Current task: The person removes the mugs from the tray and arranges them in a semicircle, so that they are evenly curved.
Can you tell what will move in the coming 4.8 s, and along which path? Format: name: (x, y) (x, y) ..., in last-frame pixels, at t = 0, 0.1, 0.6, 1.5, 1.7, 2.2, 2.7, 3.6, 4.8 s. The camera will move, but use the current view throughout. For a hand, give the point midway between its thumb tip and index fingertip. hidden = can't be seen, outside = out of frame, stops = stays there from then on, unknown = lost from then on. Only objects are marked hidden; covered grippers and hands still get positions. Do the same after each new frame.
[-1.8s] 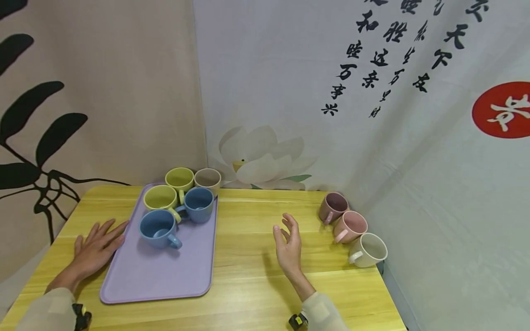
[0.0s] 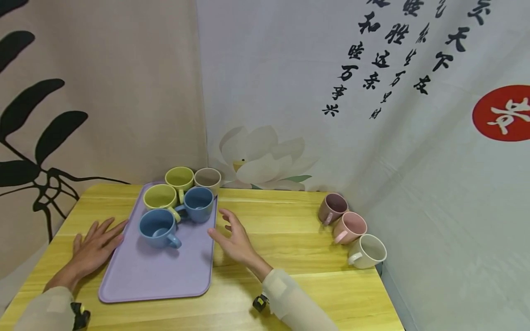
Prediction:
blue mug: (157, 228) (157, 228) (157, 228) (157, 228) (157, 228) (161, 231) (167, 238) (209, 237) (250, 223)
right hand: (210, 218) (207, 218) (190, 229) (168, 247) (167, 246) (172, 248) (182, 253) (225, 254) (260, 243)

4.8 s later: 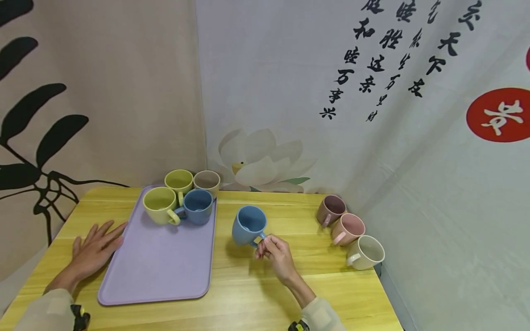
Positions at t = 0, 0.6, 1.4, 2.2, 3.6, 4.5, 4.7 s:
blue mug: (249, 225) (269, 213) (286, 207) (295, 207) (309, 202) stops
right hand: (259, 244) (273, 234) (282, 227) (287, 225) (300, 215) (302, 214) (304, 215)

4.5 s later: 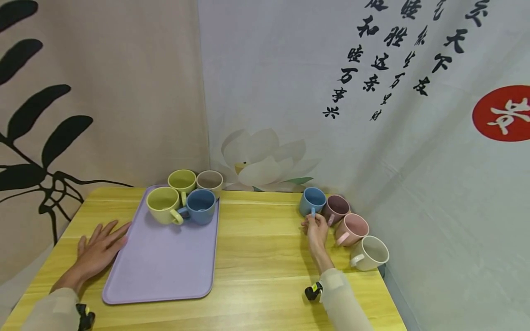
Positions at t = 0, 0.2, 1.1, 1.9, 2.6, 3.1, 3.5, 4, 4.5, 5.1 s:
yellow-green mug: (164, 205) (164, 205) (164, 205) (164, 205) (164, 205) (164, 205) (164, 205) (164, 205) (163, 206) (147, 222)
right hand: (305, 214) (307, 215) (285, 211) (248, 219) (211, 219) (185, 227) (176, 224) (167, 225) (164, 222) (160, 235)

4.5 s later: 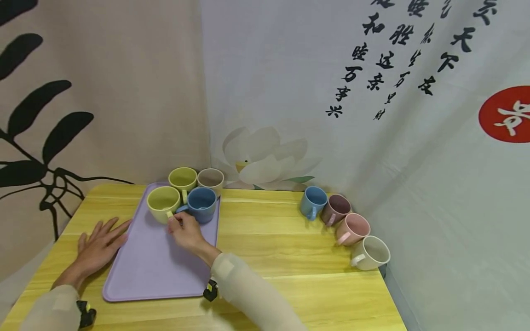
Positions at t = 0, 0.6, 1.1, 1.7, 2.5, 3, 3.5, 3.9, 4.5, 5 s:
yellow-green mug: (164, 204) (148, 220) (155, 236) (196, 235) (252, 216) (273, 206) (287, 202) (291, 201) stops
right hand: (164, 220) (161, 233) (171, 250) (210, 252) (259, 235) (276, 224) (287, 216) (290, 214) stops

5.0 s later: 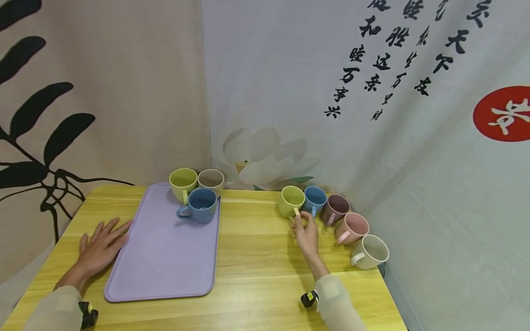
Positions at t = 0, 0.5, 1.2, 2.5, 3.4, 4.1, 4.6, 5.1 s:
right hand: (293, 214) (281, 213) (236, 220) (185, 222) (174, 218) (168, 217) (181, 221) (197, 222)

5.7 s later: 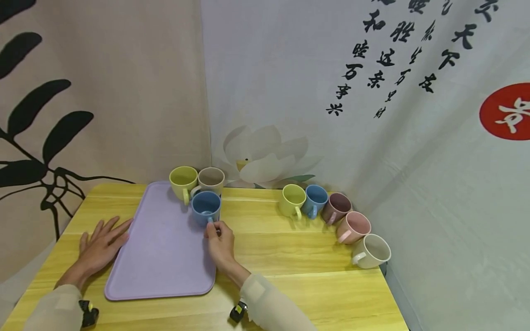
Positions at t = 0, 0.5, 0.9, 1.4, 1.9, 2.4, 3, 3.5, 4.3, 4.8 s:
blue mug: (206, 208) (209, 210) (221, 207) (233, 207) (260, 204) (275, 207) stops
right hand: (203, 227) (211, 230) (226, 227) (241, 226) (265, 223) (278, 224) (277, 222) (276, 222) (281, 220) (277, 210)

